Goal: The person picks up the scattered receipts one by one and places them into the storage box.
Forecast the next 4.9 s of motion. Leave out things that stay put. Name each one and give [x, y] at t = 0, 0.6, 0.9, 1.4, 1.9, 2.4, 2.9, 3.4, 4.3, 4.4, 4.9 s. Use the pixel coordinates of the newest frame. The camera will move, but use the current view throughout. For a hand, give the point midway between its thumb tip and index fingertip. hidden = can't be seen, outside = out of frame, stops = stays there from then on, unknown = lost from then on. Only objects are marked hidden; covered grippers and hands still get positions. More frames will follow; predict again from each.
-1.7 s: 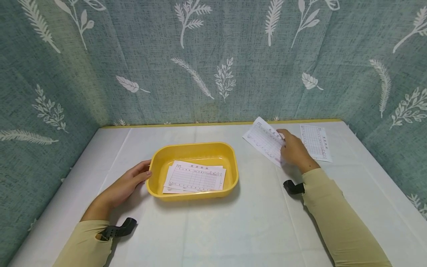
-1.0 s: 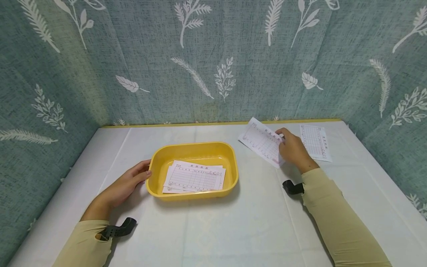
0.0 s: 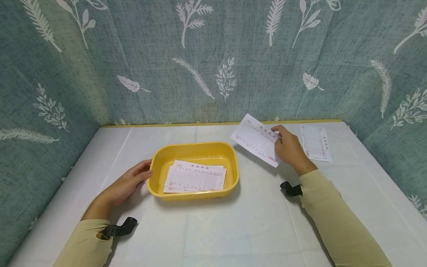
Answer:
white receipt with red print: [257, 140] [249, 140] [249, 138] [242, 143] [233, 149] [227, 152] [215, 157] [196, 159] [197, 168] stops
right hand: [268, 134] [261, 134] [261, 133] [254, 136] [244, 141] [239, 143] [227, 144] [205, 147] [203, 158] [203, 159] [202, 162]

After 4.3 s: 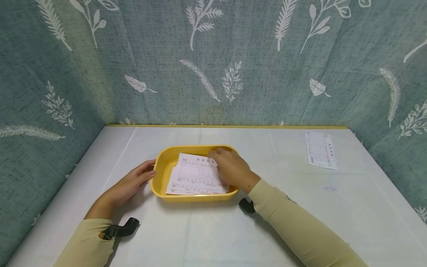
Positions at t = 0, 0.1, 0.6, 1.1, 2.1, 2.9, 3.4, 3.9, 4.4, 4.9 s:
right hand: [207, 161] [208, 161] [207, 165] [209, 160] [268, 153] [296, 145] [309, 145] [312, 148] [316, 151] [318, 152]

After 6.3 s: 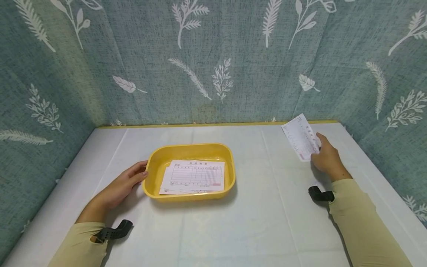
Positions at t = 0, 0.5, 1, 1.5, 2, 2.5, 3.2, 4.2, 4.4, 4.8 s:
white receipt with red print: [302, 137] [293, 133] [283, 128] [274, 128] [261, 131] [255, 133] [241, 145] [202, 158] [203, 159] [201, 170]
right hand: [311, 144] [302, 139] [294, 133] [285, 132] [275, 136] [268, 140] [255, 151] [217, 153] [217, 155] [213, 163]

